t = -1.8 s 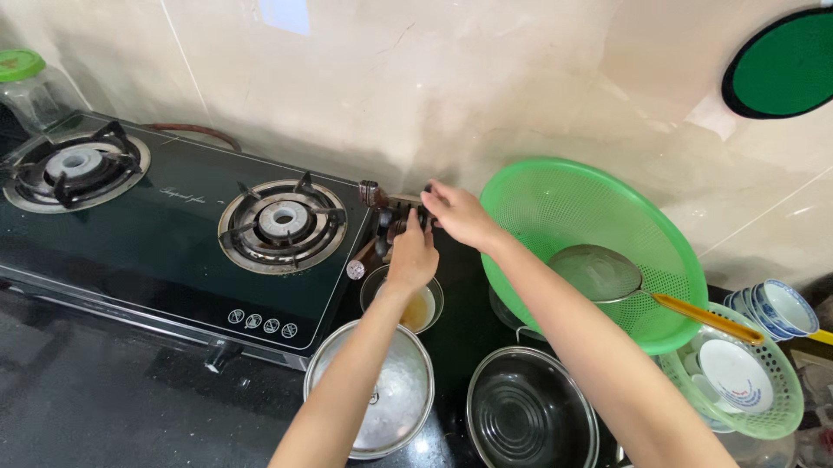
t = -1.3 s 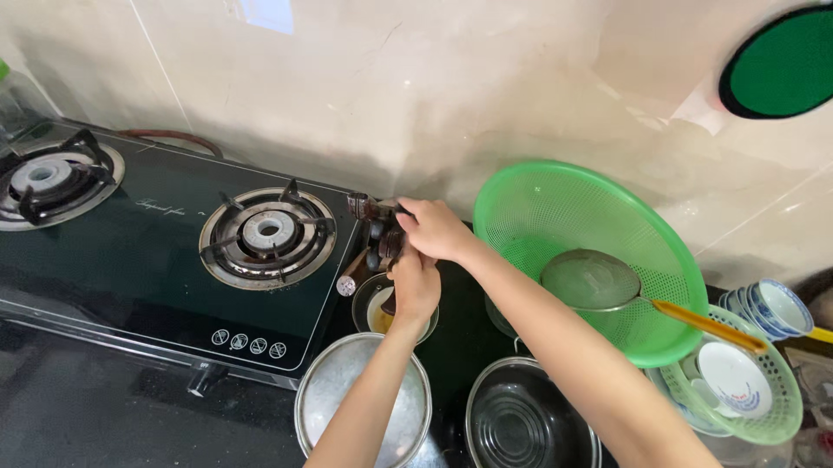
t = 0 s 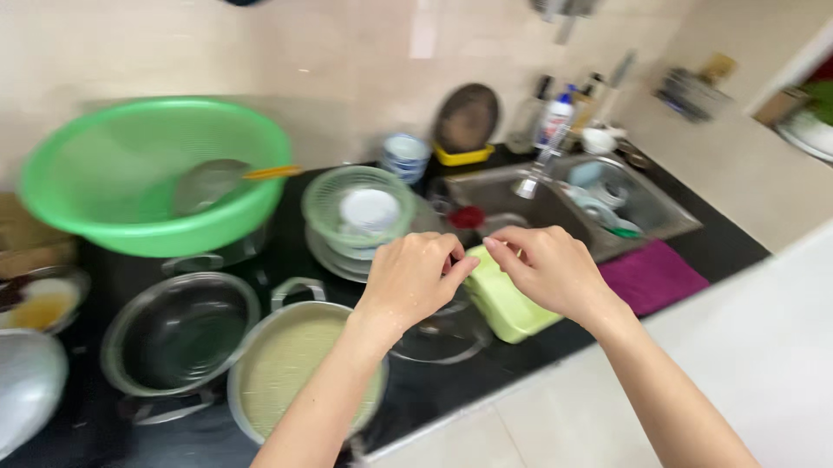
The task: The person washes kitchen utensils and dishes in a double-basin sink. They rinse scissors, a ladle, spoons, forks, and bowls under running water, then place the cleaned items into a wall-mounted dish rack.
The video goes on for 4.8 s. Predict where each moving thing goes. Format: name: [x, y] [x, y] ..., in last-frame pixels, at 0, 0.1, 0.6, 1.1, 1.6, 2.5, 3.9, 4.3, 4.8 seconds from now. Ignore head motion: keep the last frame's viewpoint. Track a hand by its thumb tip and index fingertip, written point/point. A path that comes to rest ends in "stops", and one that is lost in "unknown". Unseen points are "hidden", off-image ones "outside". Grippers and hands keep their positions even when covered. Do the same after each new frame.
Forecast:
green-handled scissors: [622, 231] [622, 231] [622, 231] [622, 231] [596, 224] [595, 193] [515, 223] [513, 217] [512, 211]
chrome faucet lever: hidden hidden [549, 132] [549, 132] [549, 132] [549, 132] [557, 113] stops
left hand: [473, 262]/[452, 265] [530, 279]/[509, 278] [646, 238]/[629, 234] [644, 189]/[632, 173] [606, 178]/[594, 183] [563, 187]/[550, 201] [496, 189]/[492, 196] [487, 203]/[477, 201] [478, 206]/[475, 202]
right hand: [490, 246]/[492, 249] [553, 266]/[551, 271] [655, 230]/[648, 234] [653, 195]/[655, 203] [603, 219]/[614, 225] [600, 183]/[602, 190] [557, 117]/[561, 122] [529, 206]/[529, 204] [538, 214]/[536, 192]

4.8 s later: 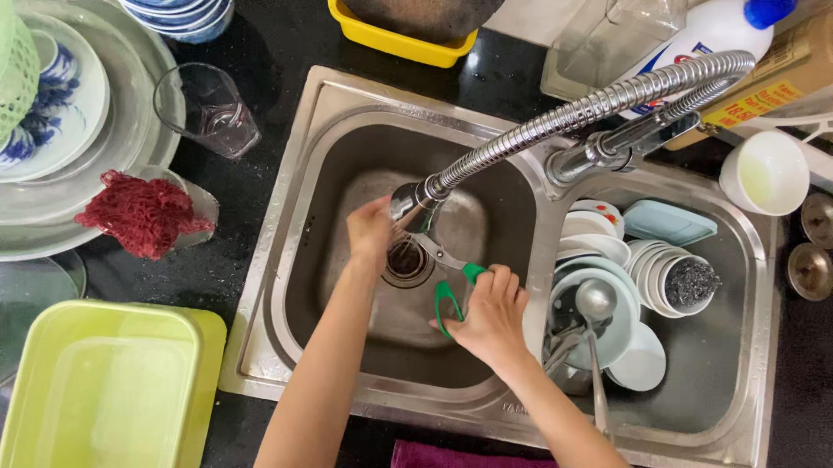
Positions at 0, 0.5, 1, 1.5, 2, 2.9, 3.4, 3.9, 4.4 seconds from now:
green-handled scissors: [440, 260] [435, 252] [414, 259] [392, 275] [393, 242] [395, 241] [390, 243] [396, 239] [441, 197]
left hand: [392, 209]/[397, 197] [425, 213]/[433, 208] [416, 245]/[419, 243] [402, 241]/[407, 257] [401, 251]/[387, 245] [400, 240]/[387, 243] [396, 252]/[387, 252] [404, 240]/[394, 240] [426, 227]/[403, 228]
right hand: [434, 324]/[478, 278] [431, 313]/[464, 277] [435, 239]/[442, 235] [416, 218]/[403, 231] [419, 211]/[409, 220] [413, 220]/[407, 233] [442, 185]/[422, 182] [423, 200]/[407, 213] [451, 200]/[457, 193]

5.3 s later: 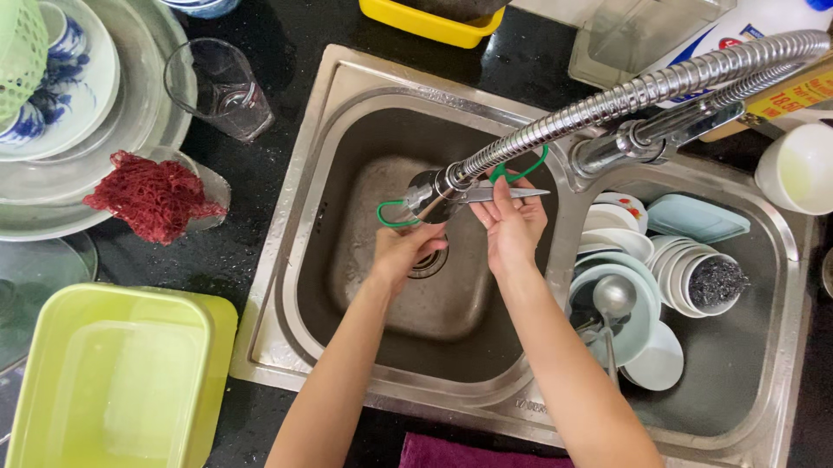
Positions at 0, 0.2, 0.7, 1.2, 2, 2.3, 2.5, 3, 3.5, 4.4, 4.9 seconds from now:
green-handled scissors: [469, 194] [470, 192] [417, 222] [411, 222] [449, 222] [470, 211] [444, 236] [423, 260] [422, 254] [423, 275] [418, 263]
left hand: [436, 227]/[438, 223] [422, 242]/[428, 229] [424, 240]/[414, 235] [410, 249]/[405, 263] [423, 230]/[418, 236] [400, 229]/[400, 240] [435, 233]/[439, 223] [421, 218]/[434, 231] [429, 216]/[438, 225] [420, 280]/[429, 269] [416, 295]/[426, 274]
right hand: [501, 180]/[502, 169] [506, 180]/[508, 168] [439, 200]/[435, 201] [485, 155]/[471, 184] [492, 180]/[480, 183] [514, 178]/[509, 182] [483, 206]/[493, 203] [478, 239]/[479, 227] [438, 166]/[430, 189] [459, 168]/[448, 162] [435, 176]/[421, 194]

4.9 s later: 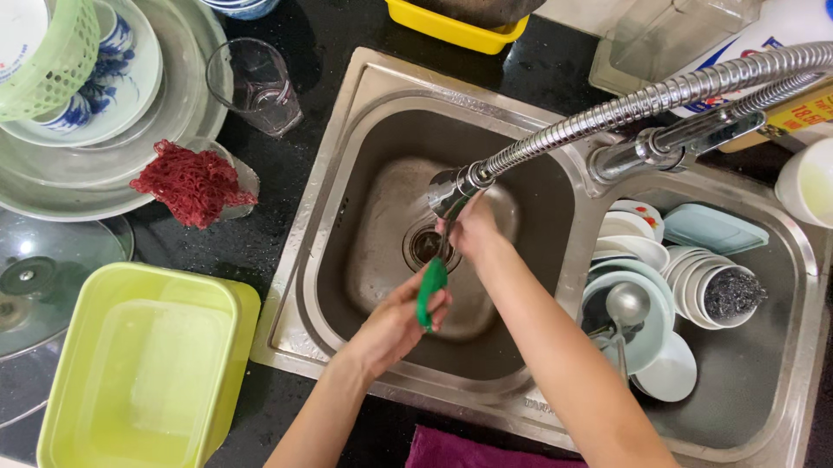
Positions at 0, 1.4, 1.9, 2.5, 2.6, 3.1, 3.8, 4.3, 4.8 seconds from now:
green-handled scissors: [439, 260] [411, 259] [415, 257] [422, 248] [419, 244] [464, 204] [413, 252] [420, 251] [442, 202]
left hand: [438, 289]/[447, 270] [413, 315]/[380, 235] [414, 321]/[385, 240] [404, 263]/[418, 271] [397, 255]/[420, 265] [430, 197]/[396, 185] [420, 293]/[391, 253] [428, 287]/[407, 256] [439, 211]/[443, 212]
right hand: [459, 178]/[445, 195] [480, 190]/[443, 196] [466, 182]/[452, 190] [472, 182]/[439, 192] [475, 174]/[452, 179] [529, 171]/[521, 162] [427, 198]/[427, 197] [497, 166]/[477, 167] [706, 193]/[712, 175]

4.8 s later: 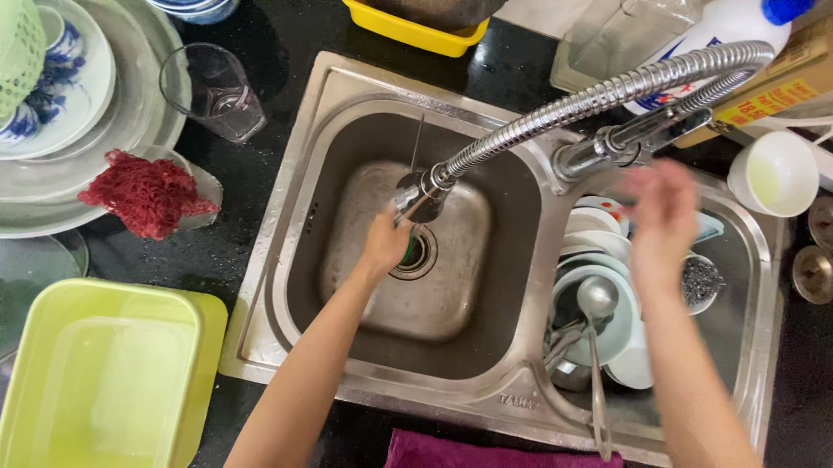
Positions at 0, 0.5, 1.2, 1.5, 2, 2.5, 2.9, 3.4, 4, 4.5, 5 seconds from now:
green-handled scissors: [413, 208] [432, 282] outside outside outside outside hidden hidden hidden hidden hidden
chrome faucet lever: [716, 126] [675, 130] [627, 138] stops
left hand: [410, 218]/[414, 218] [432, 287]/[434, 294] [480, 377]/[504, 379] outside/[516, 443] outside outside outside unknown
right hand: [654, 182]/[659, 164] [690, 122]/[683, 112] outside/[540, 452] outside outside outside outside unknown

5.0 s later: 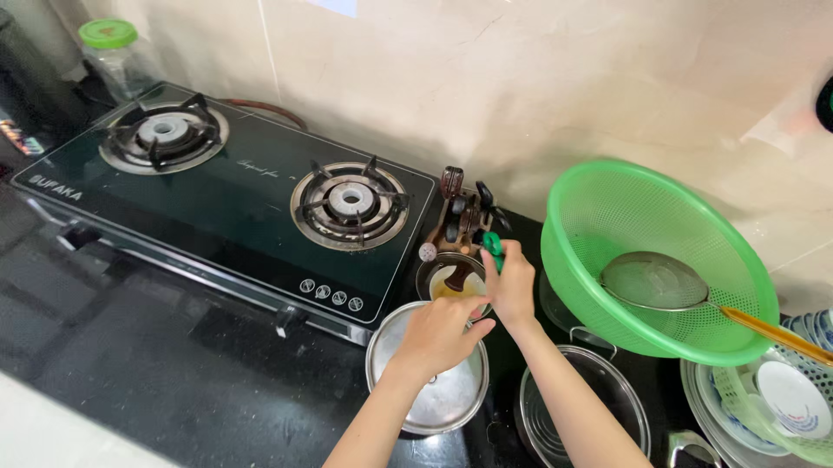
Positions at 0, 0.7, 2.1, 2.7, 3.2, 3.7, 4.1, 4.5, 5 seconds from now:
green-handled scissors: [491, 246] [499, 263] hidden hidden hidden hidden hidden hidden hidden
left hand: [489, 325]/[488, 302] [793, 467]/[753, 446] outside outside outside outside outside outside outside
right hand: [484, 255]/[500, 248] [716, 355]/[688, 344] outside outside outside outside outside outside outside

